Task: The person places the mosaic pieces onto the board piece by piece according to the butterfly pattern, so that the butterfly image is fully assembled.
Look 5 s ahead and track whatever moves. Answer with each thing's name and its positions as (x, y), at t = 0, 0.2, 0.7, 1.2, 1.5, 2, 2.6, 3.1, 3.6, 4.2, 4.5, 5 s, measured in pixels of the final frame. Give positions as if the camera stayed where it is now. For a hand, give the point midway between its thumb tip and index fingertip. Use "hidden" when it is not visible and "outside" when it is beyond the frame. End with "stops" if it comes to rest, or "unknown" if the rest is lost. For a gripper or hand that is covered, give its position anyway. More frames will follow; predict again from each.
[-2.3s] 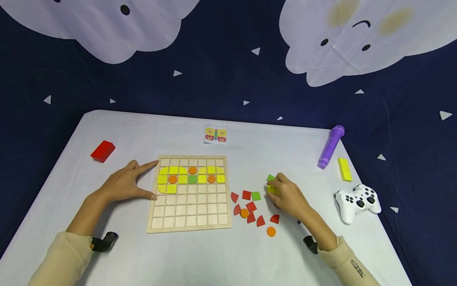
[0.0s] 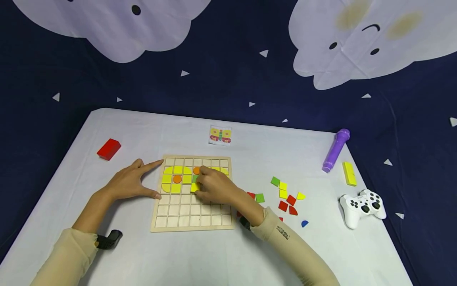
green square tile: (260, 198) (260, 198) (260, 198) (260, 198) (260, 198) (260, 198) (259, 197) (257, 195) (236, 191) (207, 189) (198, 189) (196, 188)
right hand: (199, 191) (195, 192) (190, 190) (190, 189) (215, 189) (254, 198) (261, 201) (259, 198) (237, 193) (210, 190) (202, 191) (198, 190)

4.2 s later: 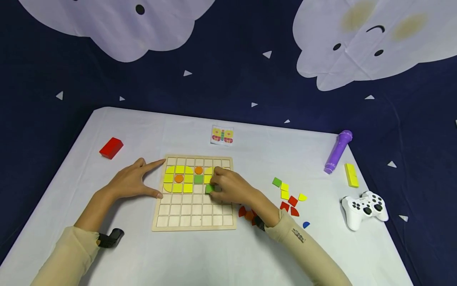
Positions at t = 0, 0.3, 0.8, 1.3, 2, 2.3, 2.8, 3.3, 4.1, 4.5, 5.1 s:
green square tile: (209, 189) (200, 189) stops
yellow square tile: (285, 195) (285, 195) (285, 195) (285, 195) (285, 195) (285, 195) (285, 195) (285, 195) (254, 191) (232, 192) (211, 189)
right hand: (212, 190) (204, 191) (199, 190) (222, 190) (266, 195) (276, 196) (286, 197) (286, 197) (255, 194) (234, 194) (214, 191)

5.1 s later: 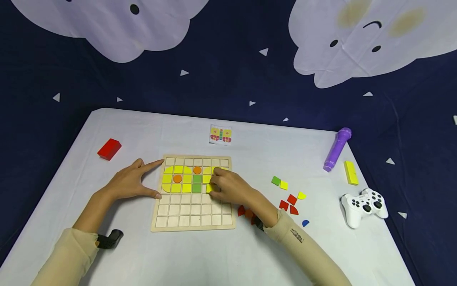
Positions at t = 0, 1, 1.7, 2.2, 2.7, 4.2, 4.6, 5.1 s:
yellow square tile: (284, 185) (284, 185) (284, 185) (283, 185) (282, 186) (218, 188) stops
right hand: (212, 191) (219, 186) (272, 188) (286, 188) (286, 188) (221, 189) (218, 190) (231, 189)

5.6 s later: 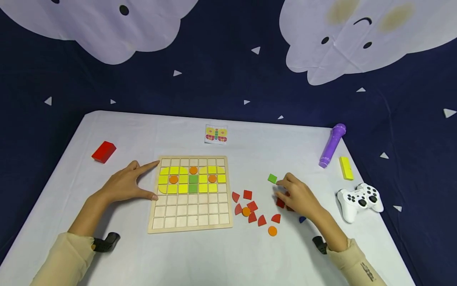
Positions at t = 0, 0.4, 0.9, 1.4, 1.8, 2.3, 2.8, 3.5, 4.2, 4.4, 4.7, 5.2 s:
yellow quarter-circle tile: (298, 192) (298, 192) (298, 192) (297, 191) (295, 192) (266, 188) (228, 188) (220, 188) stops
right hand: (276, 190) (298, 194) (298, 195) (297, 194) (295, 194) (267, 191) (229, 190) (221, 189) (235, 186) (245, 185) (249, 189) (237, 196)

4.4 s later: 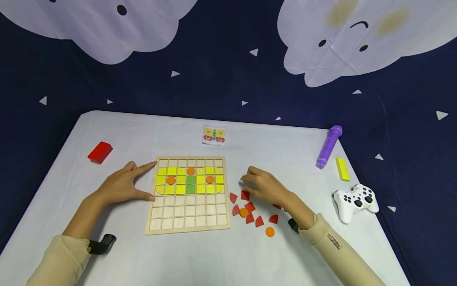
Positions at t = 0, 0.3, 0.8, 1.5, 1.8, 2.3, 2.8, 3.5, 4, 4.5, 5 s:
red quarter-circle tile: (233, 198) (233, 198) (233, 198) (233, 198) (235, 196) (218, 194) (184, 197) (159, 201) stops
right hand: (242, 186) (247, 190) (235, 197) (236, 198) (239, 198) (221, 196) (189, 198) (164, 201) (161, 201) (159, 202) (164, 202)

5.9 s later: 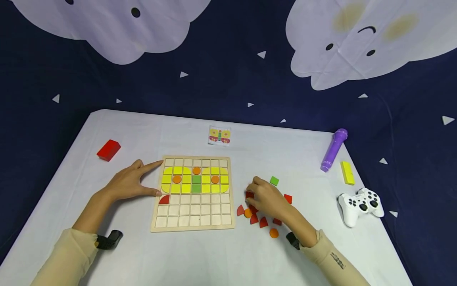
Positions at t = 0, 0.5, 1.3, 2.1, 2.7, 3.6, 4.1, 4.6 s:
red square tile: (249, 195) (249, 196) (203, 198) (179, 199) (175, 200) stops
right hand: (247, 197) (251, 199) (207, 200) (181, 199) (180, 200) (196, 202) (249, 204) (255, 212)

